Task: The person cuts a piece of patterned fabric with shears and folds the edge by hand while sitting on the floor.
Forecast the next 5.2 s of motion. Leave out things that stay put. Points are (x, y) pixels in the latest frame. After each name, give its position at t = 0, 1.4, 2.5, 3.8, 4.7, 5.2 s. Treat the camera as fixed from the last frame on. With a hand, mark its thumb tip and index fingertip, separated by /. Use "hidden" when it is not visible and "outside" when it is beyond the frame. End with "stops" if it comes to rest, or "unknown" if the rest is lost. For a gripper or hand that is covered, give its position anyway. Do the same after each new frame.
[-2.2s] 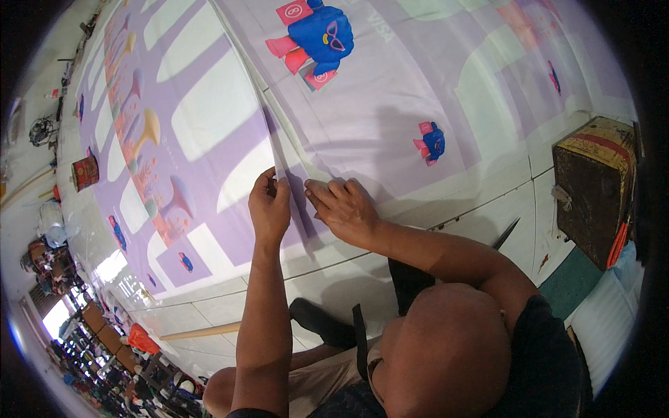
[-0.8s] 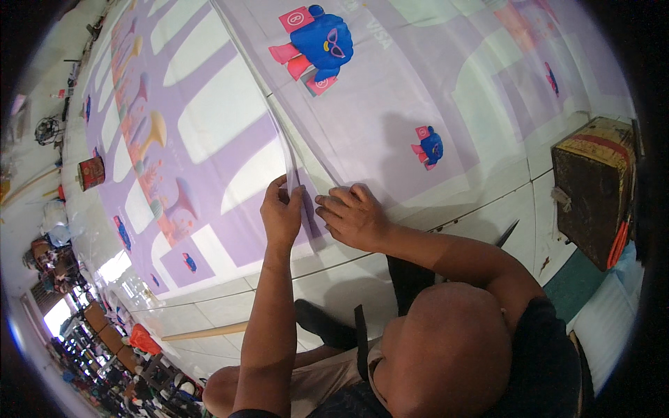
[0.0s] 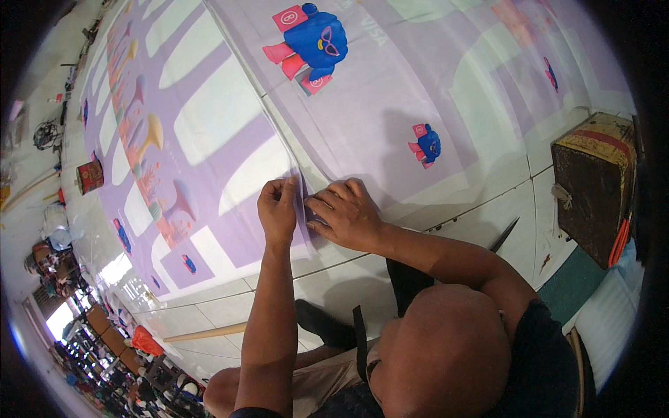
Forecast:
purple and white patterned fabric: (176, 134) (178, 135) (178, 196) (187, 206) (178, 140) (182, 137)
left hand: (292, 178)/(291, 184) (271, 155)/(249, 136) (218, 277)/(217, 276) (260, 264)/(255, 254) (244, 263)/(239, 256) (286, 231)/(287, 207)
right hand: (315, 224)/(313, 203) (326, 219)/(330, 211) (345, 233)/(329, 222) (318, 207)/(318, 198) (325, 242)/(320, 223) (334, 246)/(334, 235)

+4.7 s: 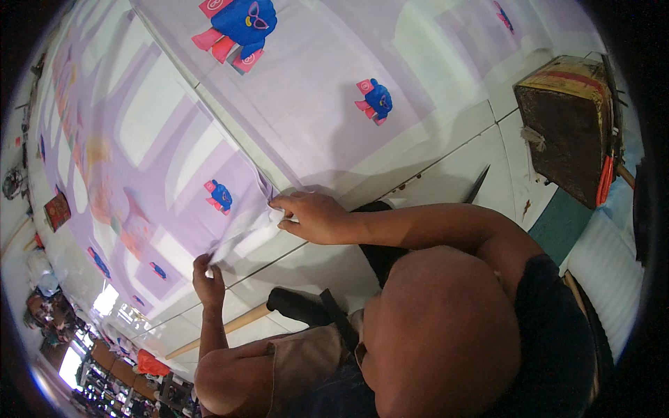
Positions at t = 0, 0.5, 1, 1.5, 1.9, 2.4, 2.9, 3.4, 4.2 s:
left hand: (213, 262)/(207, 256) (245, 221)/(240, 195) (248, 203)/(240, 199) (244, 180)/(242, 181) (246, 177)/(245, 177) (243, 178)/(243, 179) (246, 178)/(235, 174) (249, 182)/(246, 185) (247, 178)/(250, 183)
right hand: (284, 224)/(276, 205) (295, 227)/(294, 215) (278, 225)/(280, 209) (271, 224)/(275, 216) (268, 222)/(282, 206) (263, 215)/(280, 203) (264, 201)/(273, 192) (264, 206)/(268, 190) (269, 204)/(280, 200)

